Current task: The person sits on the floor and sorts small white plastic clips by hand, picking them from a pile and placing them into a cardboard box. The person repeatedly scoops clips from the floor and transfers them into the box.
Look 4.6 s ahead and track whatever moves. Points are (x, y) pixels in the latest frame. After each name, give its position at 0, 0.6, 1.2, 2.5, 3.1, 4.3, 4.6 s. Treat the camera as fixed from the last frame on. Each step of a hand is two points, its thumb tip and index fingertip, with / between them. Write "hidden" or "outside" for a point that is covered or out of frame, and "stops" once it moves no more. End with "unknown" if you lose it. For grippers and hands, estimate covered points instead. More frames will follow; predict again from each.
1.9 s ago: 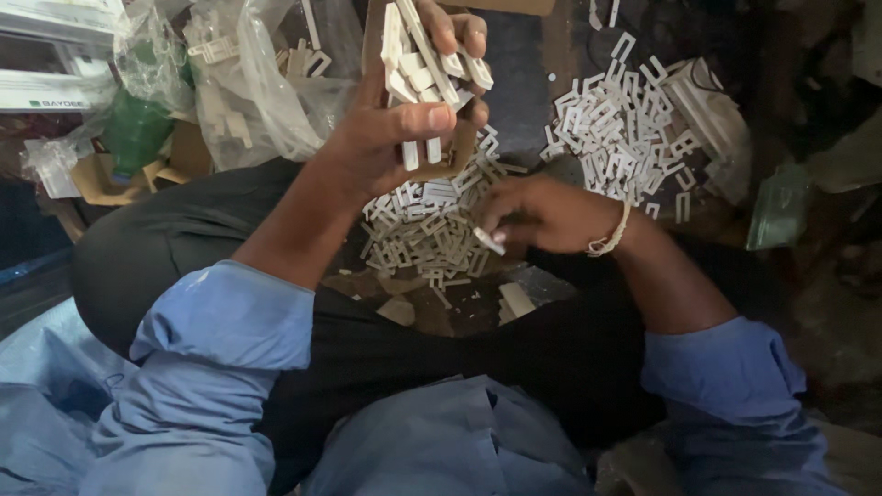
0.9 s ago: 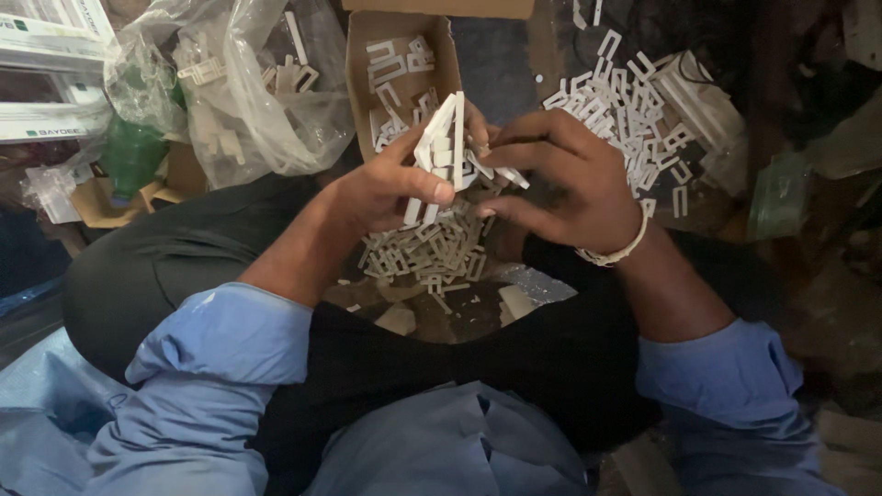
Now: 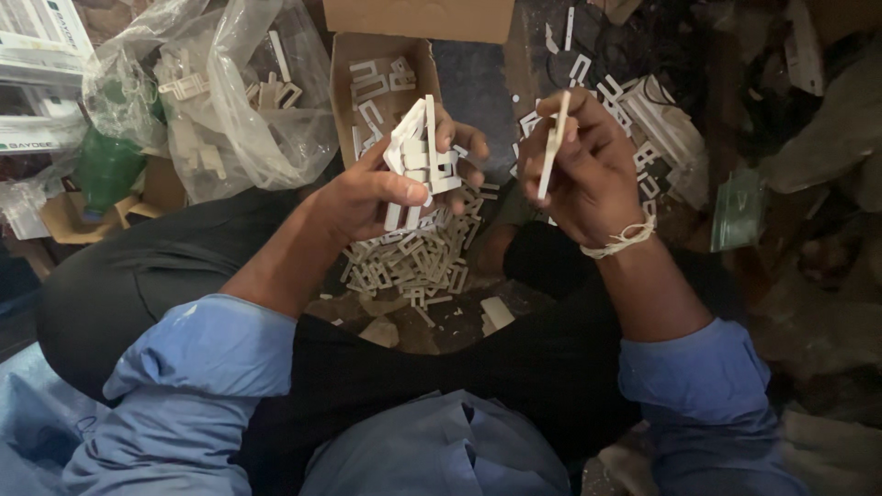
handful of white plastic clips: (418, 158) (423, 166) (411, 157) (412, 155) (411, 155) (440, 219) (443, 209)
wide white plastic clip: (553, 145) (514, 127) (502, 126) (640, 84) hidden hidden hidden
white U-shaped plastic clip: hidden hidden hidden (488, 137) (514, 145) hidden hidden
left hand: (419, 194)/(444, 147) (423, 204)/(447, 159) (405, 197)/(429, 148) (411, 201)/(425, 155) (417, 196)/(431, 155) (441, 246)/(483, 202) (437, 224)/(504, 186)
right hand: (575, 135)/(545, 113) (519, 123)/(522, 124) (513, 128)/(521, 119) (666, 68)/(676, 66) (523, 147)/(512, 143) (468, 215)/(457, 171) (491, 184)/(485, 168)

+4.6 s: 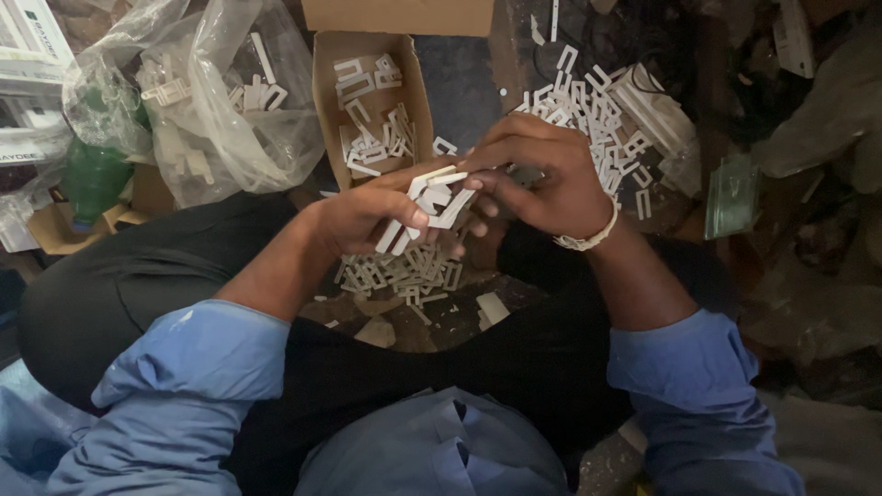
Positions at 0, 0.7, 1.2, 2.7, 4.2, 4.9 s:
handful of white plastic clips: (427, 207) (430, 205) (408, 178) (395, 157) (403, 164) (438, 180)
left hand: (420, 222)/(489, 181) (431, 217)/(481, 181) (427, 170)/(427, 164) (348, 69)/(451, 88) (410, 170)/(438, 87) (456, 178)/(478, 125)
right hand: (474, 180)/(467, 164) (479, 196)/(455, 168) (511, 152)/(505, 131) (497, 207)/(478, 166) (628, 123)/(630, 118) (522, 169)/(506, 168)

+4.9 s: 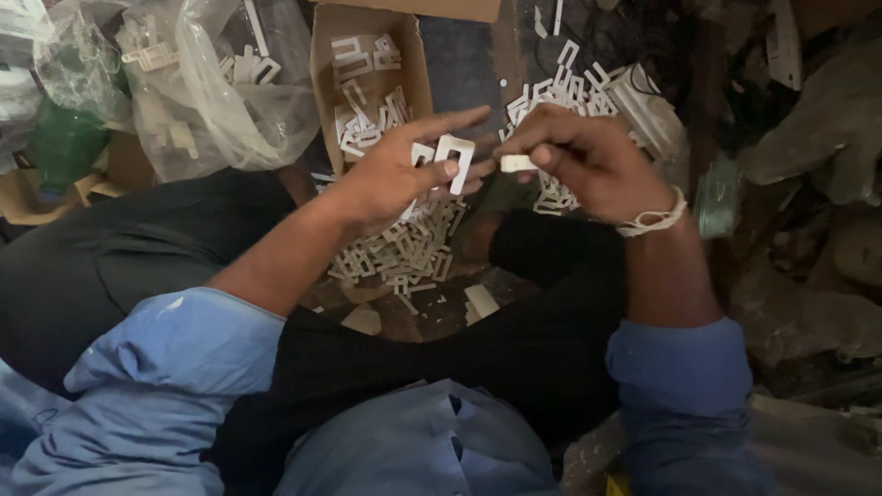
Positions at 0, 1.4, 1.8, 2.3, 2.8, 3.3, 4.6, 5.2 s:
small cardboard box with yellow patch: (371, 83) (371, 83) (371, 83) (371, 83) (377, 94) (408, 124) (500, 167) (509, 205)
handful of white plastic clips: (441, 165) (400, 142) hidden hidden hidden hidden hidden hidden
white U-shaped plastic clip: hidden hidden (453, 140) (658, 134) hidden hidden hidden hidden
left hand: (461, 164)/(485, 112) (405, 119)/(417, 91) (452, 137)/(456, 108) (401, 90)/(393, 82) (350, 123)/(336, 105) (320, 119)/(318, 103) (333, 62)/outside (373, 132)/(384, 86)
right hand: (529, 159)/(513, 157) (483, 160)/(475, 162) (476, 143)/(474, 136) (687, 119)/(681, 116) (691, 138)/(702, 126) (687, 103)/(720, 88) (597, 113)/(600, 56) (425, 176)/(413, 122)

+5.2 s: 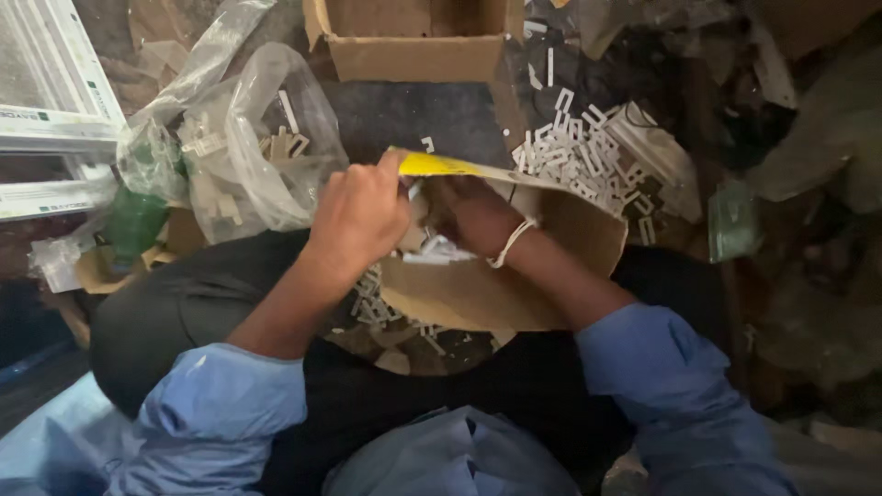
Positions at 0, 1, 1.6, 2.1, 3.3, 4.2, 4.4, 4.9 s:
small cardboard box with yellow patch: (499, 245) (456, 214) (430, 169) (510, 207) (454, 169) (457, 184) stops
long white U-shaped clip: hidden (484, 189) (632, 122) hidden hidden hidden hidden hidden
white U-shaped plastic clip: hidden hidden hidden hidden hidden (510, 158) (664, 116) hidden
left hand: (389, 191)/(395, 152) (358, 182)/(358, 135) (330, 148)/(319, 112) (389, 177)/(389, 137) (343, 148)/(338, 112) (357, 152)/(351, 118) (350, 151)/(344, 114) (358, 155)/(350, 115)
right hand: (439, 224)/(424, 178) (481, 200)/(474, 187) (638, 123)/(644, 111) (436, 259)/(431, 219) (688, 130)/(698, 116) (526, 160)/(517, 123) (671, 114)/(677, 102) (540, 174)/(537, 153)

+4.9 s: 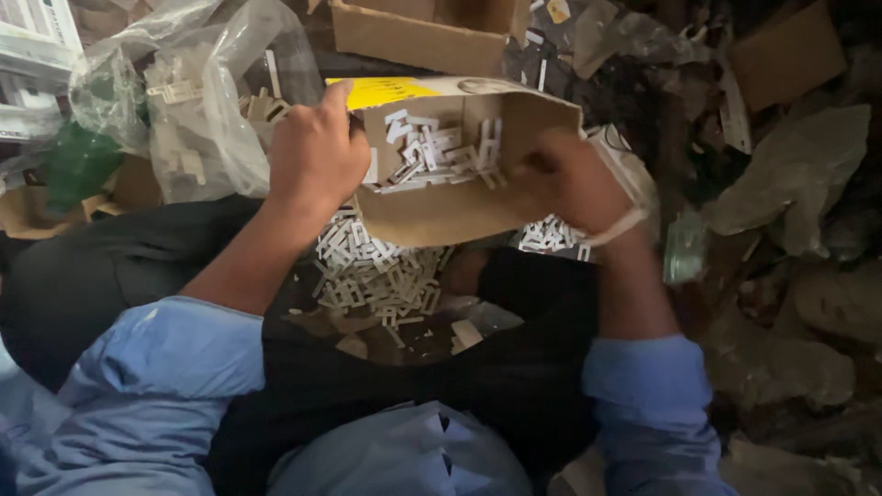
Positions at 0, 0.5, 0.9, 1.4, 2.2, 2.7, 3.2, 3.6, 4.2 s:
small cardboard box with yellow patch: (458, 160) (440, 158) (408, 130) (463, 196) (413, 143) (401, 128) (457, 199) (422, 215) (426, 177)
white U-shaped plastic clip: hidden (483, 156) (486, 196) hidden hidden hidden hidden hidden hidden
long white plastic clip: hidden hidden hidden hidden (543, 149) (416, 246) hidden hidden hidden
left hand: (351, 124)/(348, 82) (337, 122)/(331, 75) (307, 101)/(291, 43) (347, 140)/(359, 99) (314, 108)/(305, 57) (294, 99)/(282, 39) (354, 146)/(362, 103) (345, 154)/(346, 125) (445, 127)/(411, 106)
right hand: (528, 174)/(527, 152) (498, 149)/(469, 132) (496, 183)/(495, 174) (454, 215)/(453, 200) (552, 147)/(526, 149) (431, 229)/(424, 225) (444, 202)/(435, 168) (428, 214)/(403, 157) (405, 191)/(379, 161)

